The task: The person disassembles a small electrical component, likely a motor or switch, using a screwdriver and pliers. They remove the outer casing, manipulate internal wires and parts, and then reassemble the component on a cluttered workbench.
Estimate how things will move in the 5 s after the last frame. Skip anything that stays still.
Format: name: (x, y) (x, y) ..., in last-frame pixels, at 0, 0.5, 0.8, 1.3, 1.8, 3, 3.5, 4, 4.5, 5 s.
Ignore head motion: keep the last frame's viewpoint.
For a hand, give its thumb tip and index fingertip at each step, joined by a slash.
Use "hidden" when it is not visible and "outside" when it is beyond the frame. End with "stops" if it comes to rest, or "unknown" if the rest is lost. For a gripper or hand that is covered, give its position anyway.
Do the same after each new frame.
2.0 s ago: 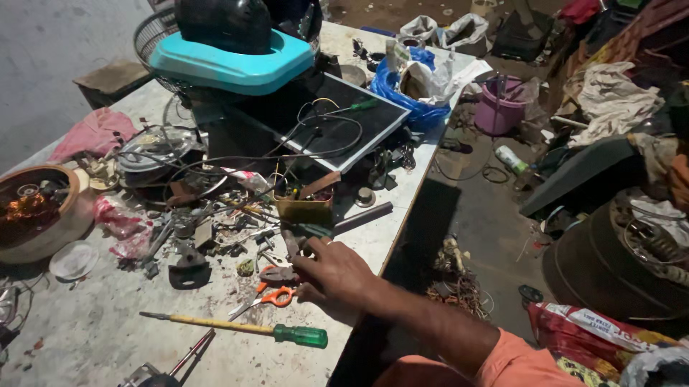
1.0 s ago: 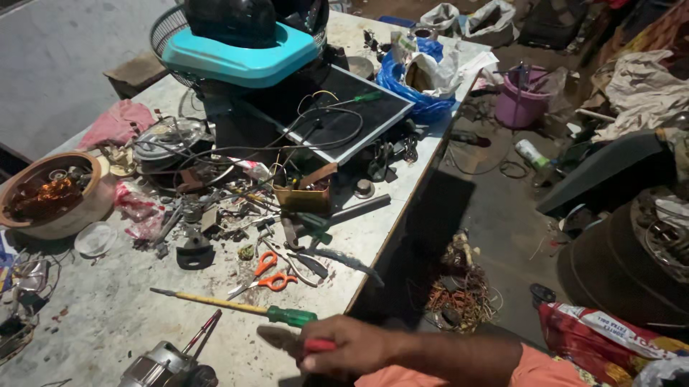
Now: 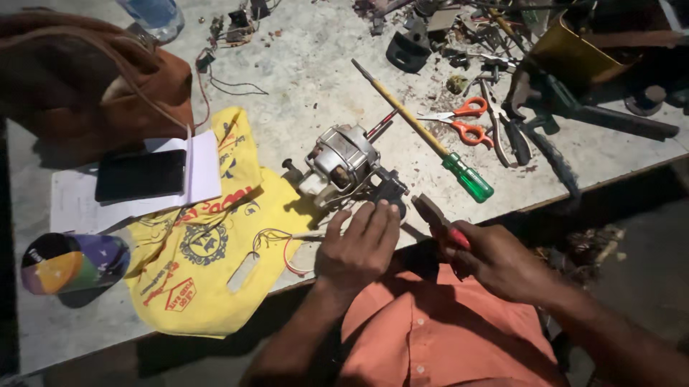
red-handled pliers: (450, 231) (455, 220) (459, 222) (481, 230) (493, 197) (442, 166) (434, 168) (425, 168) (432, 173) (434, 173)
small electric motor with black bracket and cord: (344, 163) (328, 172) (363, 170) (392, 166) (402, 162) (309, 162) (300, 172) (307, 169) (311, 176) (326, 176)
left hand: (388, 221)/(389, 207) (390, 223)/(395, 201) (397, 216)/(404, 204) (370, 174)/(378, 153) (388, 196)/(381, 134) (361, 184)/(336, 139) (362, 185)/(333, 138) (367, 185)/(338, 138) (367, 187)/(339, 145) (371, 188)/(346, 146)
right hand: (448, 253)/(450, 250) (452, 245)/(458, 232) (462, 246)/(466, 234) (482, 249)/(469, 252) (487, 216)/(480, 216) (470, 189)/(466, 171) (457, 186)/(453, 172) (451, 197)/(436, 175) (449, 202)/(445, 186) (450, 193)/(442, 179)

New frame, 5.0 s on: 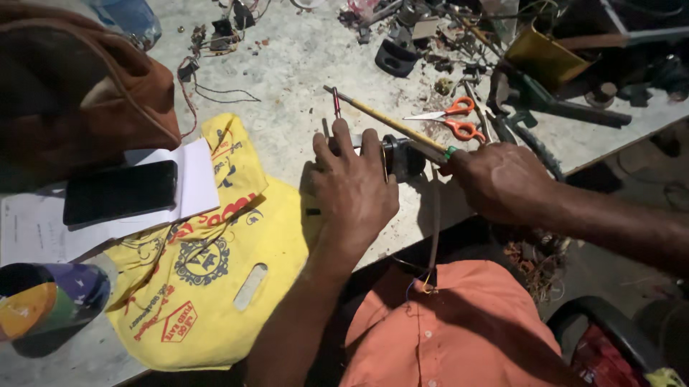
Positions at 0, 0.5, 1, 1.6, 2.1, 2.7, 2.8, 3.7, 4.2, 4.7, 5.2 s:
red-handled pliers: (447, 162) (444, 166) (482, 166) (485, 149) (460, 149) (460, 155) (460, 157) (467, 176) (462, 183) (456, 175) (465, 187)
small electric motor with black bracket and cord: (370, 159) (369, 158) (387, 154) (384, 139) (376, 142) (375, 151) (378, 154) (389, 157) (387, 161) stops
left hand: (392, 180)/(366, 139) (390, 183)/(367, 136) (392, 182)/(387, 128) (391, 158)/(383, 109) (390, 161)/(378, 114) (390, 173)/(379, 119) (389, 176)/(381, 123) (386, 180)/(391, 128) (386, 182)/(388, 130) (386, 186)/(385, 132) (391, 180)/(379, 129)
right hand: (465, 180)/(455, 168) (456, 176)/(459, 177) (474, 163)/(474, 186) (492, 166)/(480, 158) (477, 167)/(462, 161) (480, 170)/(466, 169) (480, 172)/(470, 173) (472, 186)/(486, 193) (470, 198)/(466, 197) (457, 192)/(453, 191) (462, 202)/(453, 197)

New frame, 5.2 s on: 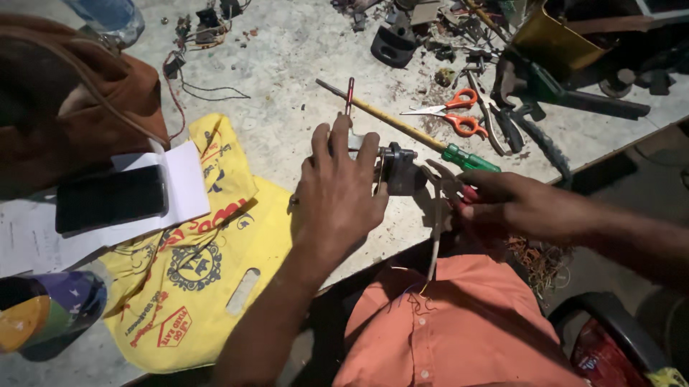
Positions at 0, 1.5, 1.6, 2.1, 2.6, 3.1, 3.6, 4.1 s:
red-handled pliers: (461, 195) (445, 198) (445, 197) (455, 200) (455, 193) (469, 187) (499, 186) (522, 213)
small electric motor with black bracket and cord: (375, 170) (372, 161) (374, 159) (377, 159) (374, 161) (363, 161) (379, 168) (384, 163)
left hand: (382, 189)/(368, 135) (385, 186)/(369, 136) (385, 185)/(369, 135) (386, 186)/(371, 134) (384, 187)/(369, 135) (378, 182)/(356, 130) (391, 188)/(393, 129) (385, 178)/(389, 122)
right hand: (457, 211)/(448, 204) (439, 200)/(433, 207) (441, 201)/(436, 209) (454, 211)/(435, 208) (452, 210)/(429, 202) (470, 211)/(457, 188) (500, 215)/(486, 191) (534, 220)/(503, 183)

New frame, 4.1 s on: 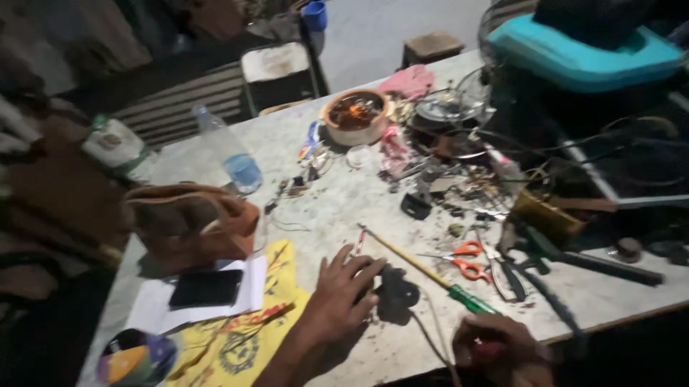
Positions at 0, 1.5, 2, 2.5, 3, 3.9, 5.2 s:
red-handled pliers: (487, 349) (449, 298) (449, 294) (439, 287) (435, 287) (425, 272) (434, 253)
small electric motor with black bracket and cord: (377, 288) (367, 285) (356, 278) (354, 277) stops
left hand: (376, 300)/(383, 260) (367, 302)/(371, 263) (353, 297)/(361, 260) (352, 296)/(360, 258) (351, 297)/(359, 259) (352, 295)/(360, 256) (349, 290)/(358, 255)
right hand: (493, 357)/(473, 321) (470, 327)/(451, 281) (469, 315)/(450, 275) (450, 296)/(441, 268) (442, 295)/(437, 271) (428, 269)/(424, 253) (444, 271)/(438, 246)

